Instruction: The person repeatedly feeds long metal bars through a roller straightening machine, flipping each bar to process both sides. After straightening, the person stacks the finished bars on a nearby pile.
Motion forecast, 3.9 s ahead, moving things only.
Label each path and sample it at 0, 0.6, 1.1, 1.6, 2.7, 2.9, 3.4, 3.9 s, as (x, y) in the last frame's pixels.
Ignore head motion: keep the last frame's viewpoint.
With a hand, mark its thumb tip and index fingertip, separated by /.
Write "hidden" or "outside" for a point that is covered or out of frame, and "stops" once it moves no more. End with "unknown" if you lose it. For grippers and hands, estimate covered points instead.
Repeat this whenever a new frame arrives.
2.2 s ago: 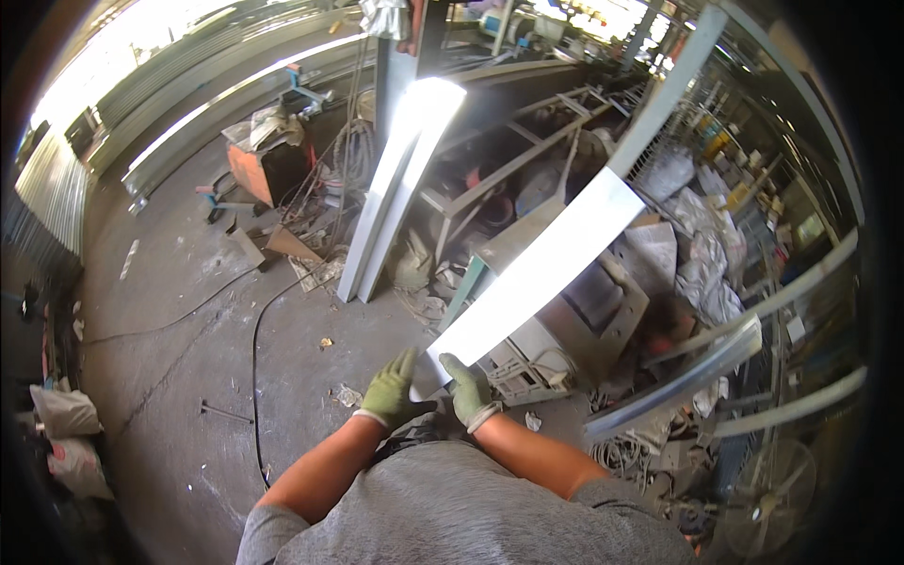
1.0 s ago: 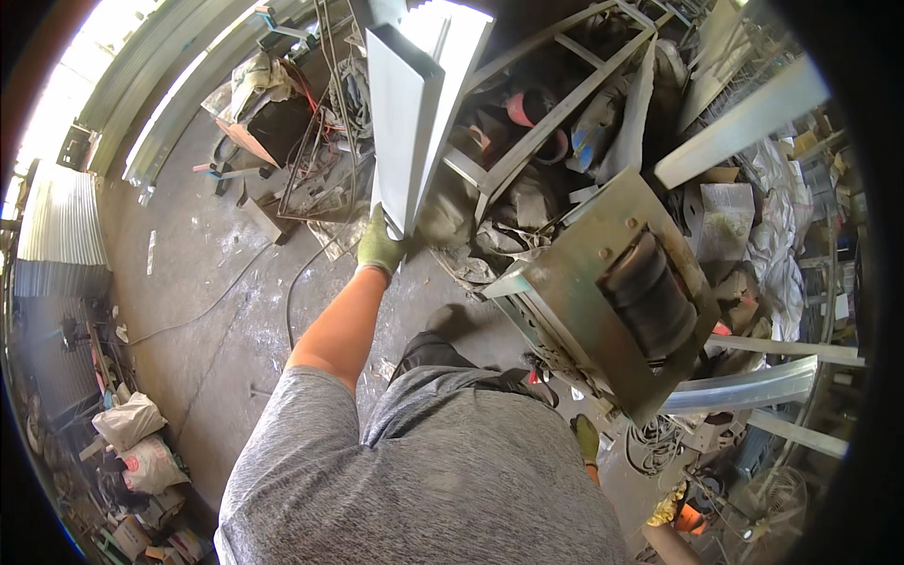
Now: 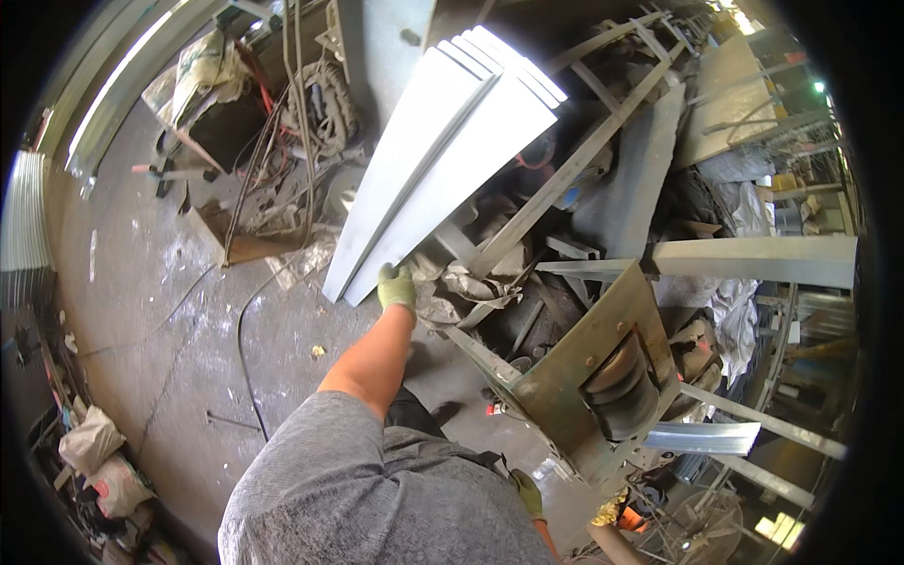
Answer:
long silver metal bar: (455, 181) (442, 181) (430, 196) (430, 196) hidden hidden hidden hidden
left hand: (407, 263)/(389, 259) (395, 247)/(399, 253) (385, 290)/(388, 293) (371, 364)/(362, 352) (445, 392)/(433, 377) (427, 398)/(419, 392) (422, 458)/(411, 453) (420, 475)/(409, 470)
right hand: (512, 474)/(512, 470) (522, 461)/(521, 458) (507, 461)/(509, 455) (477, 485)/(475, 477) (575, 493)/(575, 493) (611, 471)/(616, 475) (693, 422)/(699, 433) (695, 433)/(700, 438)

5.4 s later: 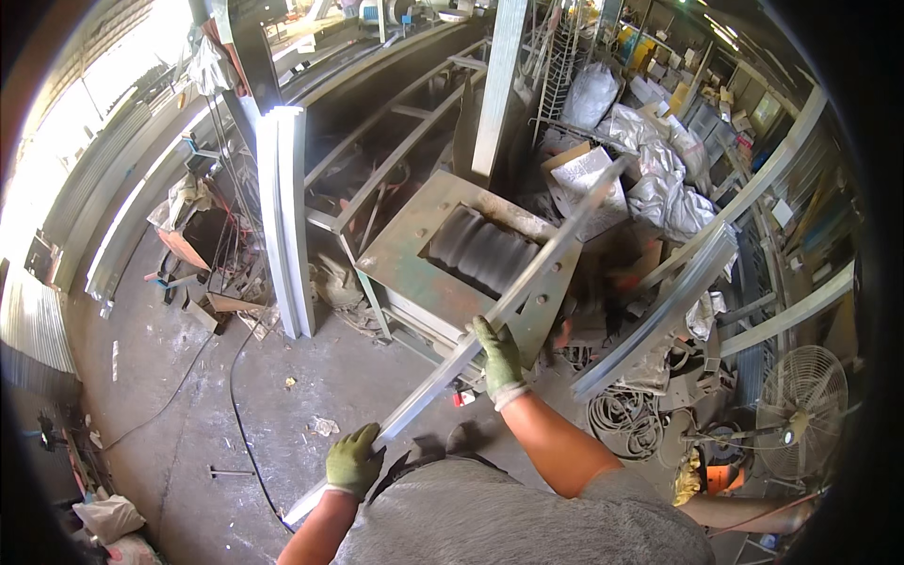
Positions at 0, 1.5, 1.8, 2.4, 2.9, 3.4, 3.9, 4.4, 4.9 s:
long silver metal bar: (477, 336) (489, 288) (521, 233) (538, 199) (526, 225) (500, 289) (478, 337) (445, 392) (419, 417)
left hand: (380, 453)/(372, 431) (403, 430)/(396, 428) (457, 352)/(443, 354) (474, 300)/(474, 299) (464, 355)/(449, 360) (422, 434)/(413, 435) (387, 488)/(386, 482) (342, 528)/(342, 524) (315, 559)/(311, 549)
right hand: (478, 321)/(475, 318) (461, 368)/(451, 377) (503, 415)/(495, 421) (513, 442)/(506, 449) (517, 393)/(509, 400) (493, 297)/(499, 311) (465, 337)/(478, 346) (417, 410)/(437, 409) (373, 463)/(387, 457)

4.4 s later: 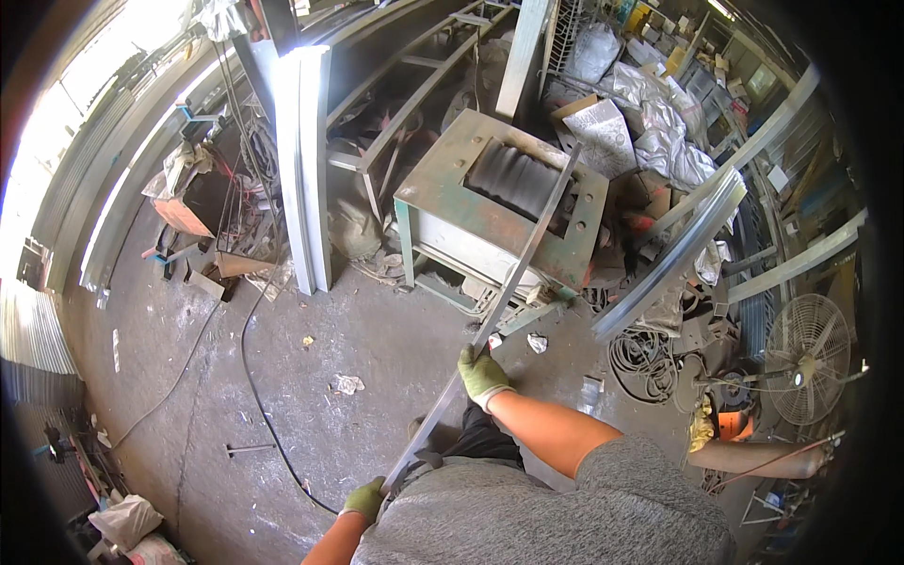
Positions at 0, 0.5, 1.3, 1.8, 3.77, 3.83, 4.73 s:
long silver metal bar: (487, 328) (459, 358) (491, 264) (511, 230) (453, 357) (451, 360) (515, 216)
left hand: (386, 490)/(385, 486) (356, 530)/(349, 519) (409, 406)/(401, 426) (442, 356)/(430, 379) (350, 513)/(347, 521) (347, 519)/(345, 525) (457, 335)/(435, 348)
right hand: (462, 347)/(478, 347) (421, 409)/(431, 403) (476, 244)/(487, 224) (500, 204)/(507, 189) (405, 392)/(420, 363) (399, 398)/(416, 370) (491, 230)/(503, 212)

